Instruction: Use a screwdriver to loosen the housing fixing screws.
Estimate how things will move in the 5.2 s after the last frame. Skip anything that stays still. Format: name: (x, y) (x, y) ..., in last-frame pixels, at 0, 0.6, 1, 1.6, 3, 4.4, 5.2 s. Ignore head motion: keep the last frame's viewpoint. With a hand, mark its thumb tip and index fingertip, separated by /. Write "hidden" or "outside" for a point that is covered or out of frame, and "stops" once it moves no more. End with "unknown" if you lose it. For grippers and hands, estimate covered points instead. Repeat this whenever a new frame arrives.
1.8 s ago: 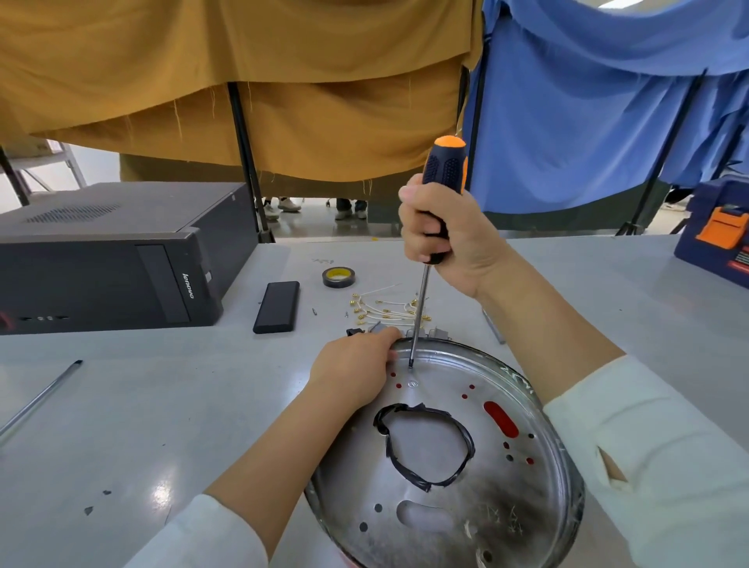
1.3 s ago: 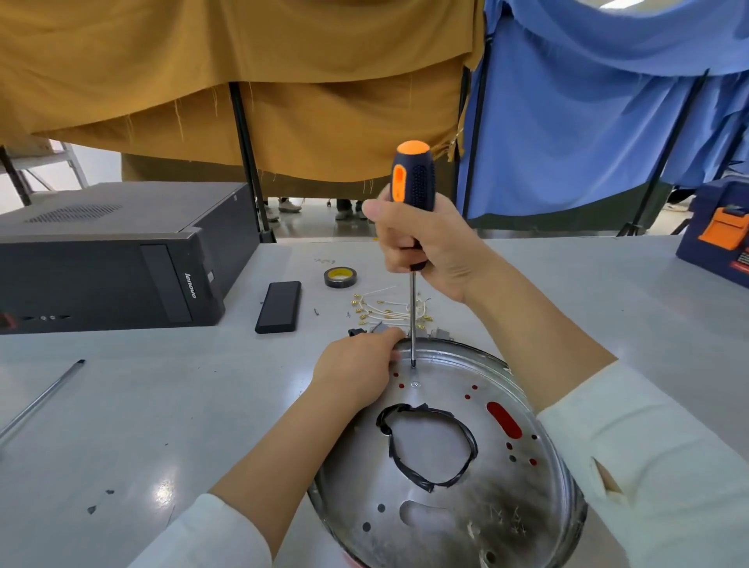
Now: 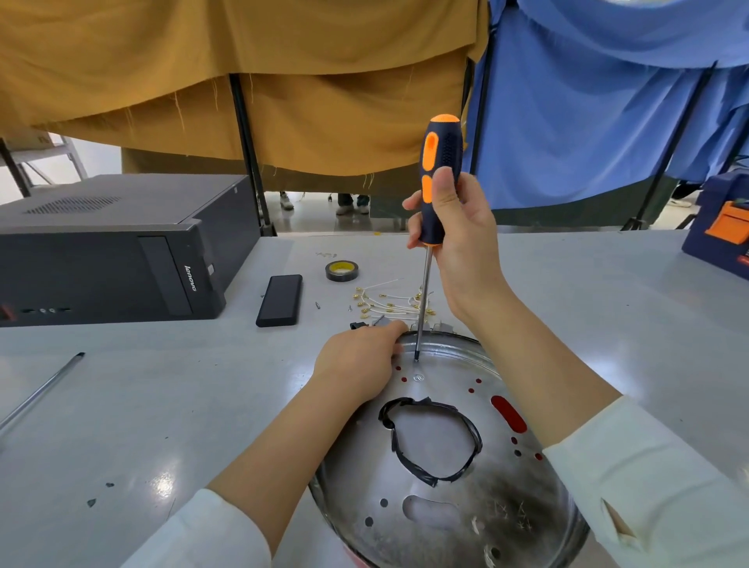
navy and orange screwdriver: (434, 211) (429, 210) (426, 210) (434, 208) (434, 208) (461, 176) (461, 336)
left hand: (388, 336)/(402, 329) (386, 336)/(400, 332) (389, 335)/(398, 332) (389, 336)/(398, 332) (419, 347)/(410, 349) (425, 350)/(413, 343) (424, 343)/(407, 334)
right hand: (437, 171)/(425, 177) (446, 168)/(410, 185) (447, 169)/(409, 195) (432, 182)/(421, 180) (438, 181)/(424, 186) (426, 176)/(443, 215) (465, 354)/(449, 340)

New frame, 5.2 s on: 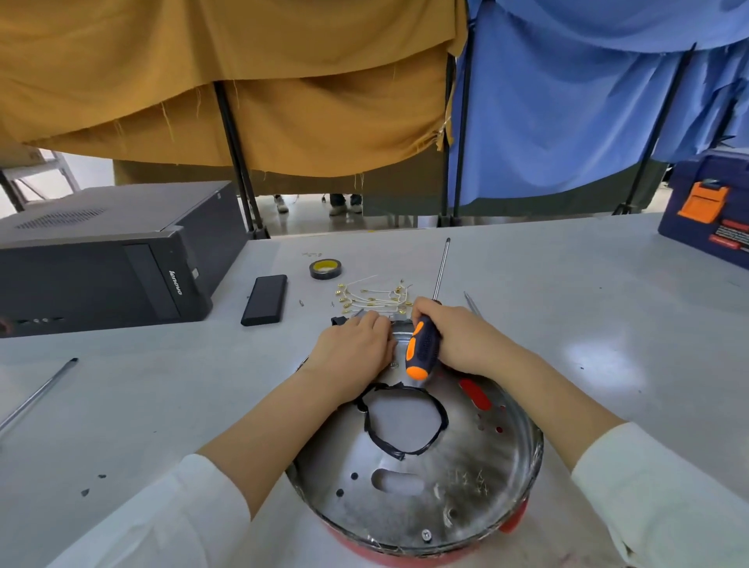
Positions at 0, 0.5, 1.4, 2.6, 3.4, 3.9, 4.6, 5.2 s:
navy and orange screwdriver: (429, 323) (428, 325) (426, 326) (440, 325) (420, 327) (438, 289) (447, 210) (430, 233)
small screw: hidden (336, 286) (327, 306) stops
left hand: (395, 331)/(381, 324) (329, 282)/(323, 284) (332, 305)/(325, 289) (371, 365)/(359, 326) (358, 385)/(349, 336) (382, 362)/(364, 325) (392, 369)/(387, 323) (392, 368)/(387, 321)
right hand: (434, 340)/(418, 328) (434, 335)/(413, 327) (440, 342)/(418, 328) (432, 356)/(429, 333) (415, 362)/(409, 330) (433, 311)/(423, 292) (409, 198)/(432, 248) (397, 227)/(419, 269)

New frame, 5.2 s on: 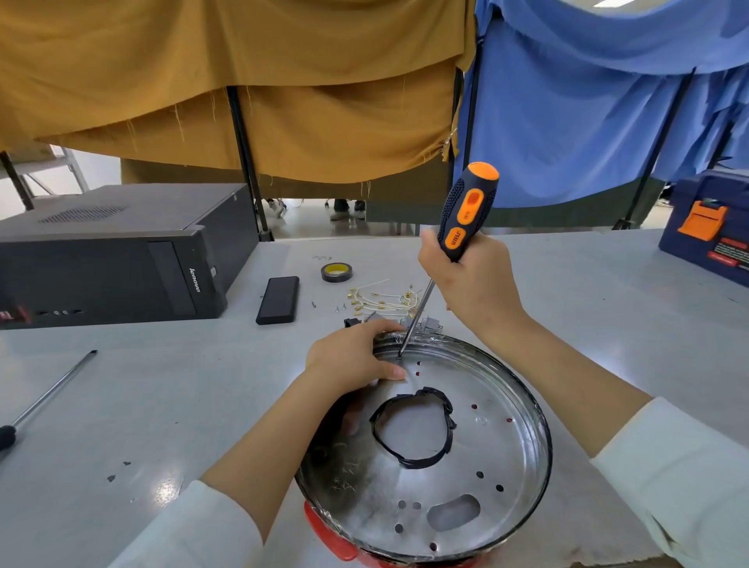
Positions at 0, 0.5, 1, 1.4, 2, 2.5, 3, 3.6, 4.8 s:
navy and orange screwdriver: (453, 240) (421, 225) (417, 214) (385, 217) (403, 216) (395, 220) (409, 222) stops
right hand: (422, 233)/(442, 273) (402, 212)/(416, 247) (404, 204)/(414, 237) (366, 217)/(382, 240) (368, 203)/(380, 204) (358, 221)/(389, 229) (370, 205)/(402, 208) (368, 190)/(394, 196) (363, 202)/(395, 227)

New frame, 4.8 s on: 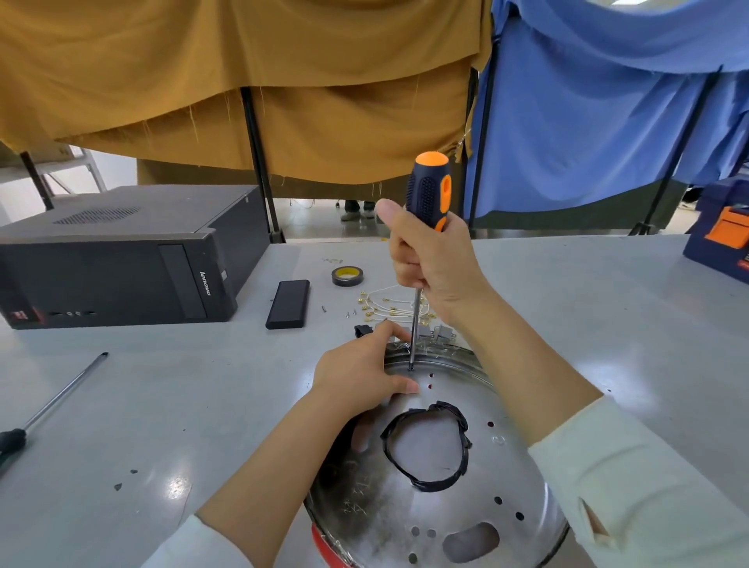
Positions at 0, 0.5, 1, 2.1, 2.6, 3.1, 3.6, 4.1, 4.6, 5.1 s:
navy and orange screwdriver: (425, 234) (439, 230) (429, 231) (436, 225) stops
right hand: (378, 210)/(411, 237) (406, 207)/(428, 233) (394, 193)/(414, 215) (407, 192)/(438, 188) (410, 203)/(430, 199) (428, 217)/(426, 221) (417, 223)/(413, 232) (426, 224)/(407, 230) (440, 220)/(405, 229) (448, 218)/(404, 225)

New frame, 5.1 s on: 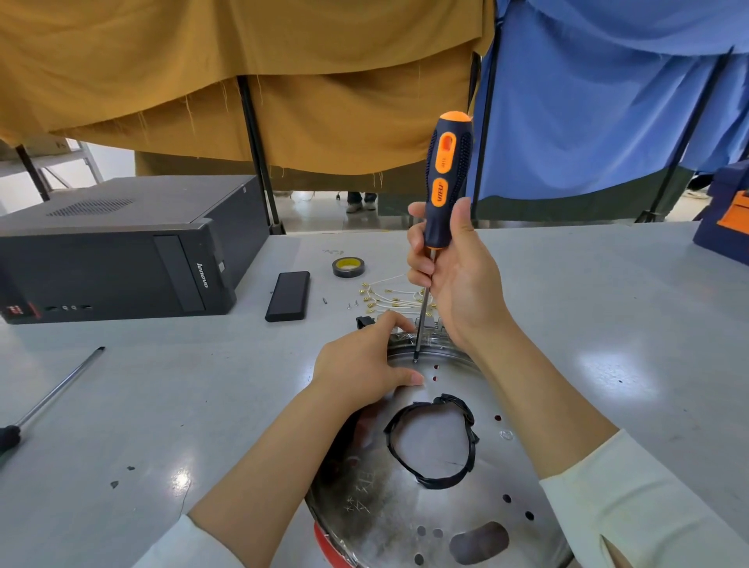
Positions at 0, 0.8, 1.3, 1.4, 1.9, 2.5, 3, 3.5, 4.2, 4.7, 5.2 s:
navy and orange screwdriver: (441, 208) (440, 208) (442, 207) (454, 208) (456, 205) (435, 211) (518, 179) (462, 316) stops
round metal and red cooker housing: (441, 459) (441, 459) (442, 459) (442, 460) (439, 459) (443, 455) (438, 454) (442, 460) (450, 439) (445, 446) (440, 438)
small screw: (415, 360) (416, 359) (417, 355) (416, 356) (417, 354) (414, 353) hidden hidden (341, 301) stops
left hand: (425, 372)/(409, 329) (426, 371)/(409, 326) (416, 355)/(411, 341) (413, 352)/(414, 340) (417, 349)/(415, 344) (418, 349)/(410, 349) (418, 352)/(413, 353) (419, 345)/(416, 345) (344, 299)/(341, 300) (340, 301)/(342, 301) (350, 300)/(344, 282)
right hand: (454, 201)/(408, 210) (458, 195)/(405, 215) (448, 203)/(414, 215) (438, 207)/(435, 222) (449, 205)/(444, 222) (405, 216)/(413, 246) (476, 184)/(469, 189) (451, 347)/(444, 319) (438, 349)/(446, 313) stops

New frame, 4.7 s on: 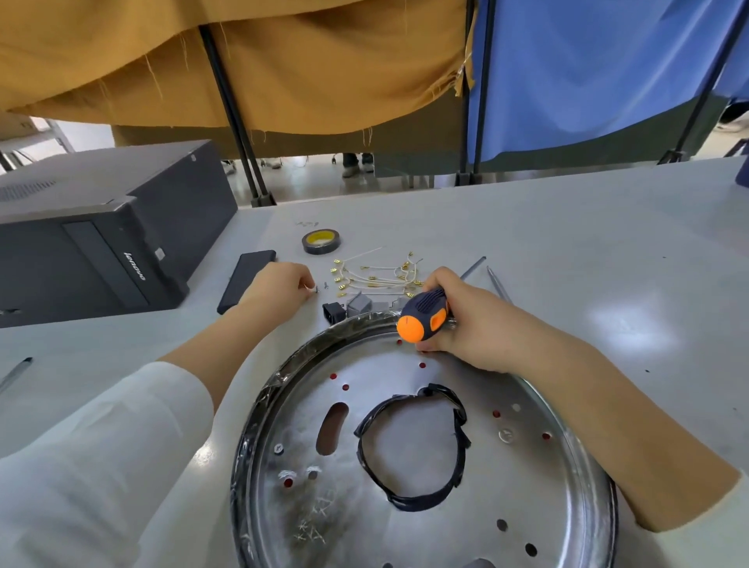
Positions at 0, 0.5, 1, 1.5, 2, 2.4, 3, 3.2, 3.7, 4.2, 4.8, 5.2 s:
navy and orange screwdriver: (438, 302) (441, 298) (455, 291) (407, 330) (441, 314) (442, 321) (489, 223) (499, 187) (483, 179) (473, 199) (425, 164) (387, 165)
round metal and red cooker housing: (421, 468) (417, 457) (409, 446) (427, 487) (432, 477) (429, 494) (436, 490) (434, 489) (434, 485) (436, 486) (440, 491) (442, 497)
left hand: (306, 286)/(309, 284) (309, 286)/(303, 264) (287, 373)/(301, 339) (334, 364)/(339, 326) (307, 358)/(330, 336) (331, 351)/(341, 334) (345, 348)/(352, 330) (349, 346)/(353, 329) (352, 343)/(356, 322) (353, 343)/(355, 326) (353, 346)/(355, 323) (352, 351)/(352, 333)
right hand: (410, 343)/(420, 298) (412, 339)/(425, 298) (412, 333)/(444, 292) (416, 354)/(390, 335) (430, 346)/(424, 315) (427, 340)/(424, 317) (431, 212)/(447, 202) (445, 166)/(464, 215) (422, 173)/(462, 240) (418, 193)/(465, 263) (403, 144)/(436, 210) (358, 160)/(390, 222)

